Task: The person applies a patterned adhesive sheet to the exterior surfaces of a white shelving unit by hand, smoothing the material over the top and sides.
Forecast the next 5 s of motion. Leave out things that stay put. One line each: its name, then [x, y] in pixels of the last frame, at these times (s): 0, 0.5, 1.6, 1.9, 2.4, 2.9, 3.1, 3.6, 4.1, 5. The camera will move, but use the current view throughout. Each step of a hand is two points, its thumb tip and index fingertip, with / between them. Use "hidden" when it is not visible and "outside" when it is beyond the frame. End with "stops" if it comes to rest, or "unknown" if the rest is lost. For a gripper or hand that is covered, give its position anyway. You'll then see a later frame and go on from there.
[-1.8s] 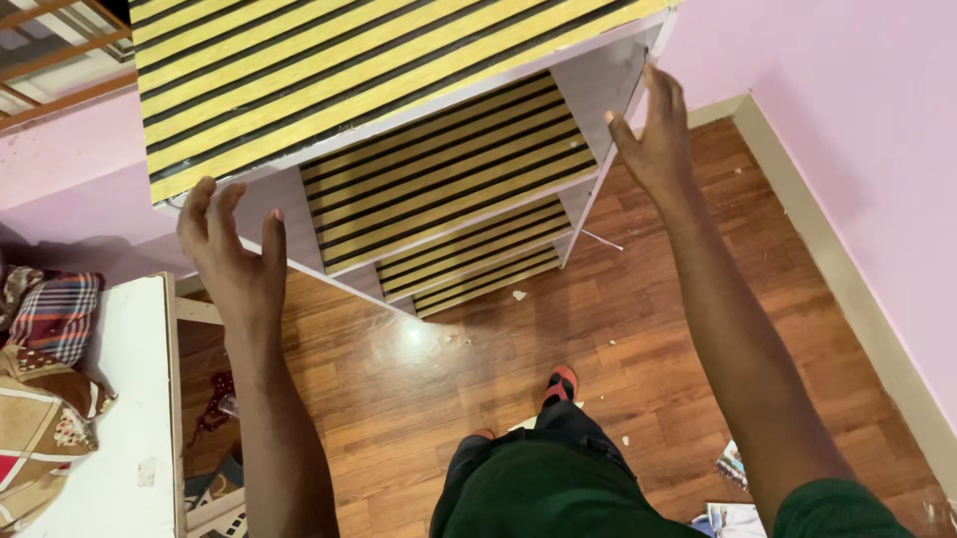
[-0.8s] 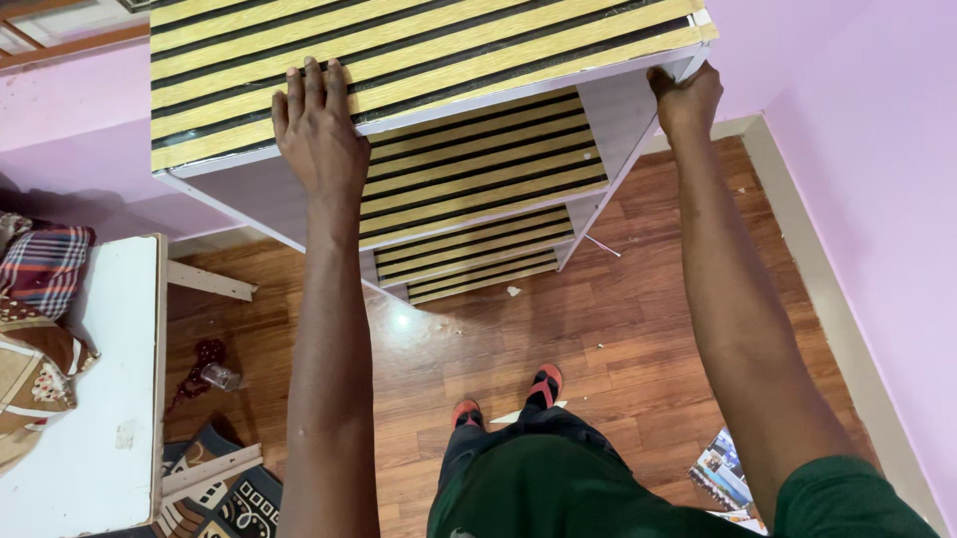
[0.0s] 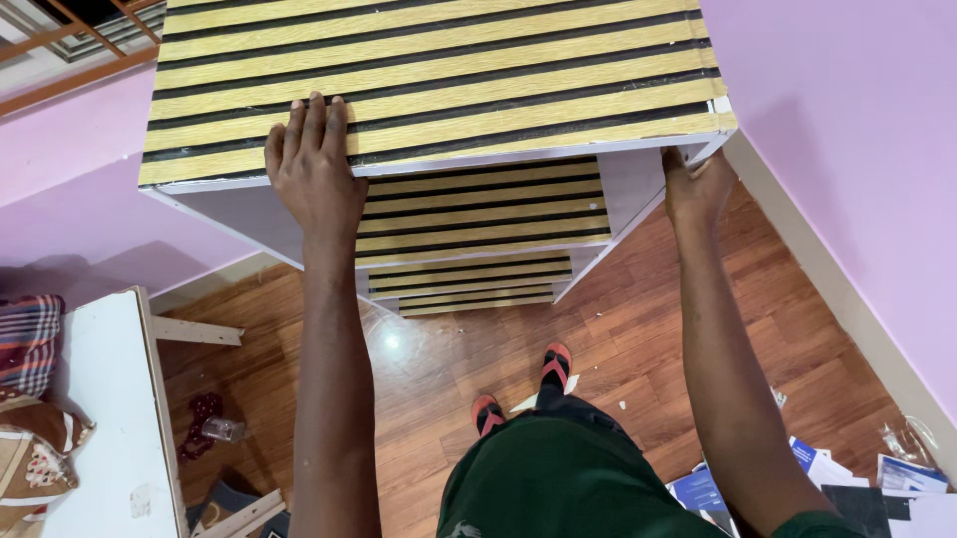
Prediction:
white shelving unit with wood-and-black striped covering: [446, 131] [450, 113] [473, 108] [488, 120] [484, 175] [486, 175] [494, 184] [578, 185] [602, 177] [672, 150]
left hand: [335, 153]/[337, 102] [347, 170]/[301, 121] [509, 183]/[415, 149] [534, 204]/[514, 161] [625, 233]/[608, 173] [661, 252]/[649, 215] [684, 278]/[676, 240] [736, 302]/[752, 266] [716, 308]/[745, 268] [559, 371]/[523, 312]
right hand: [663, 150]/[687, 132] [580, 120]/[606, 82] outside outside [826, 15]/[808, 8] [791, 36]/outside [829, 55]/[879, 5] outside outside [679, 384]/[713, 314]

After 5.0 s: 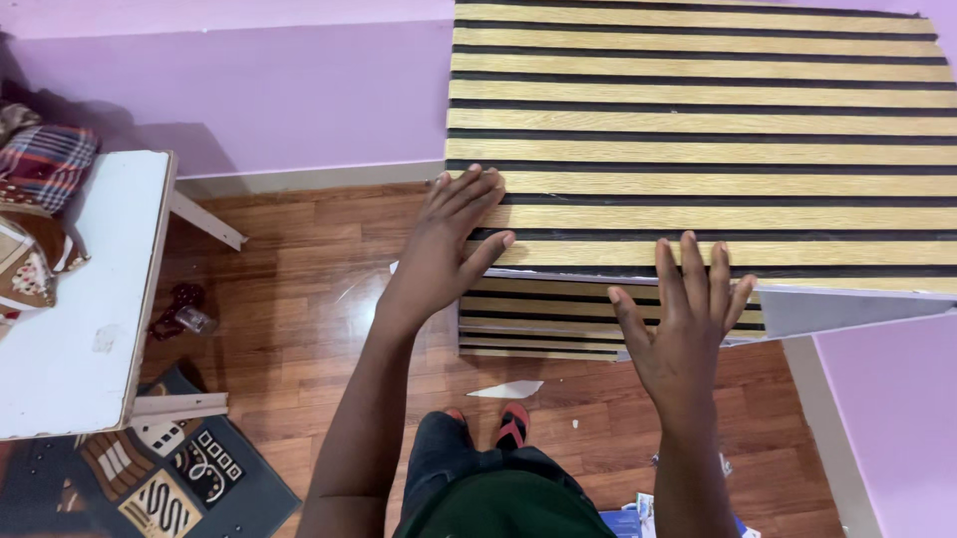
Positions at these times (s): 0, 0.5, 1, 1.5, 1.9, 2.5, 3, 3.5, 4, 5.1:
white shelving unit with wood-and-black striped covering: [680, 164] [548, 123] [519, 96] [557, 82] [552, 62] [586, 48] outside outside outside outside
left hand: [513, 236]/[499, 184] [446, 265]/[477, 217] [399, 238]/[443, 218] [389, 205]/[421, 206] [449, 27]/[464, 34] [455, 36]/[482, 47] outside outside outside [614, 132]/[658, 76]
right hand: [611, 292]/[660, 249] [441, 243]/[489, 200] [412, 204]/[459, 195] [460, 204]/[469, 198] [482, 177]/[482, 181] [476, 125]/[494, 149] [475, 34]/[523, 36] outside outside [650, 135]/[700, 101]

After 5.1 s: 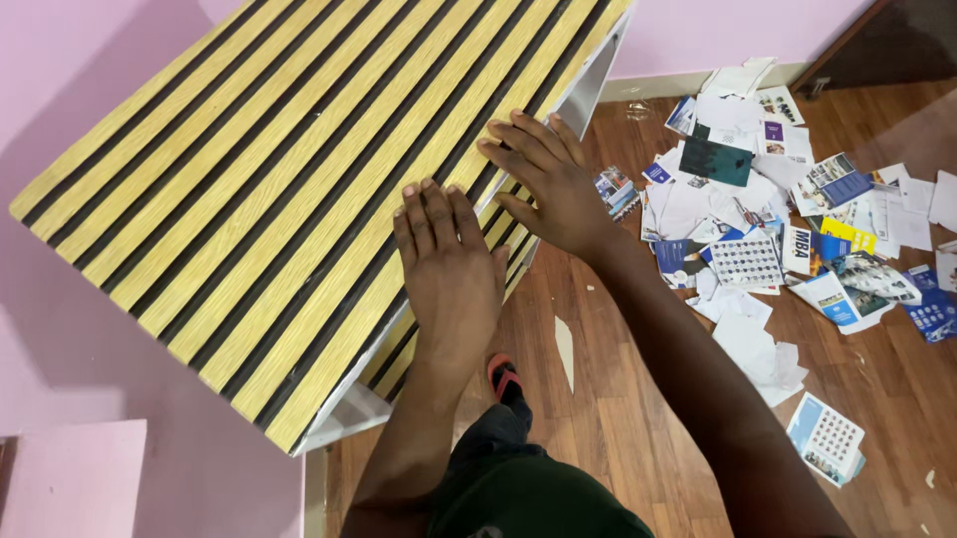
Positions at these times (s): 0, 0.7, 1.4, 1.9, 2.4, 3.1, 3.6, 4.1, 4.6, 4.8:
white shelving unit with wood-and-black striped covering: [329, 194] [366, 152] [458, 116] [495, 150] [518, 159] [544, 91] [583, 70] [634, 70] outside outside
left hand: [508, 241]/[451, 185] [582, 38]/outside [637, 46]/outside [705, 131]/[711, 76] [741, 152]/[725, 88] [759, 66]/[713, 46] [763, 62]/[720, 35] [805, 60]/[766, 64] [805, 34]/[777, 28] [798, 27]/[770, 26]
right hand: [497, 201]/[483, 144] [616, 15]/outside [669, 50]/outside [746, 129]/[720, 62] [773, 136]/[736, 77] outside outside outside outside outside

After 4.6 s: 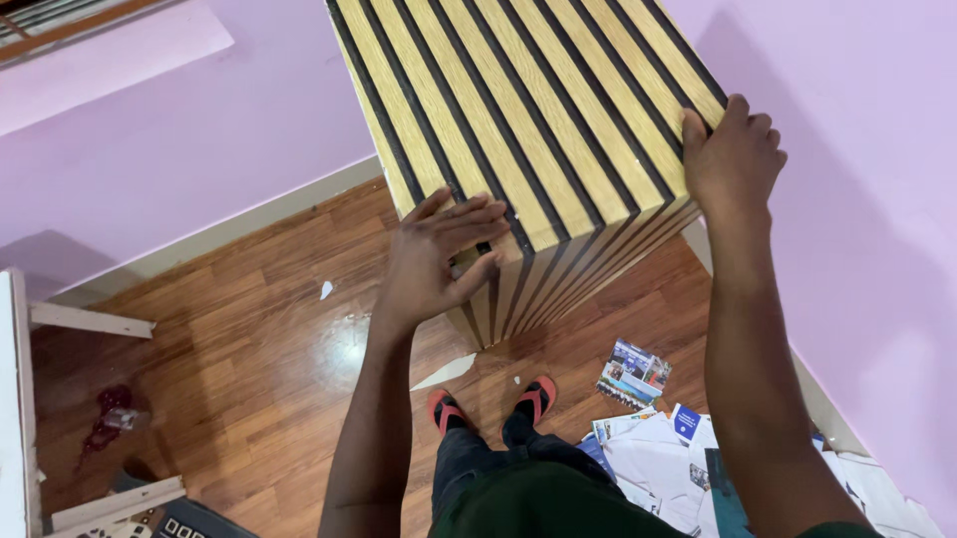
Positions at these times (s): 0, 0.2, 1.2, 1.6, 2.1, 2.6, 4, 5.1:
white shelving unit with wood-and-black striped covering: [531, 134] [571, 155] [583, 120] [648, 73] [705, 67] [712, 77] outside [772, 16]
left hand: [491, 254]/[498, 230] [490, 239]/[498, 223] [562, 255]/[578, 184] [651, 211]/[673, 147] [826, 170]/[861, 111] [813, 182]/[851, 121] [835, 160]/[882, 92] [954, 116]/outside
right hand: [686, 116]/[734, 105] [716, 163]/[778, 149] [699, 210]/[685, 193] [795, 142]/[757, 139] outside/[925, 64] outside/[922, 73] [916, 83]/outside outside

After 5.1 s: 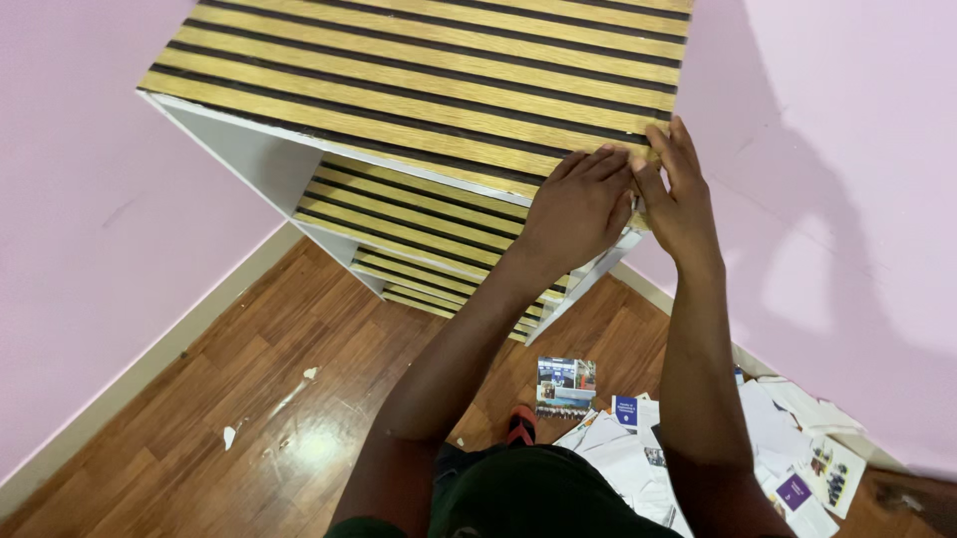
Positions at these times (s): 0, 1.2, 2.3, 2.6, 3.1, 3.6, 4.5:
white shelving unit with wood-and-black striped covering: [441, 134] [285, 42] outside outside outside outside outside
left hand: [628, 194]/[630, 166] [199, 91]/[215, 96] outside/[186, 2] outside outside outside outside
right hand: [642, 160]/[653, 130] [310, 122]/[339, 104] [109, 21]/outside [146, 30]/[166, 19] [159, 22]/[169, 29] outside outside

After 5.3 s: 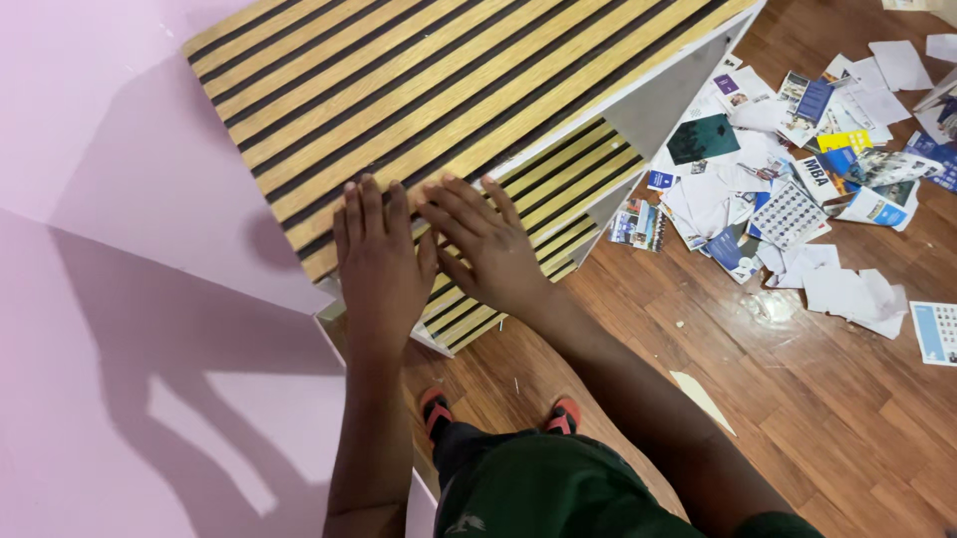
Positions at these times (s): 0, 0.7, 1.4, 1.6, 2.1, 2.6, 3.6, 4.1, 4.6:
white shelving unit with wood-and-black striped covering: [449, 127] [526, 95] [497, 36] [519, 28] outside outside outside outside outside
left hand: [426, 232]/[385, 185] [508, 180]/[445, 152] [706, 45]/outside [735, 39]/outside outside outside outside outside [573, 47]/[534, 45]
right hand: [438, 251]/[422, 201] [595, 141]/[598, 97] outside outside outside outside outside outside [633, 29]/outside

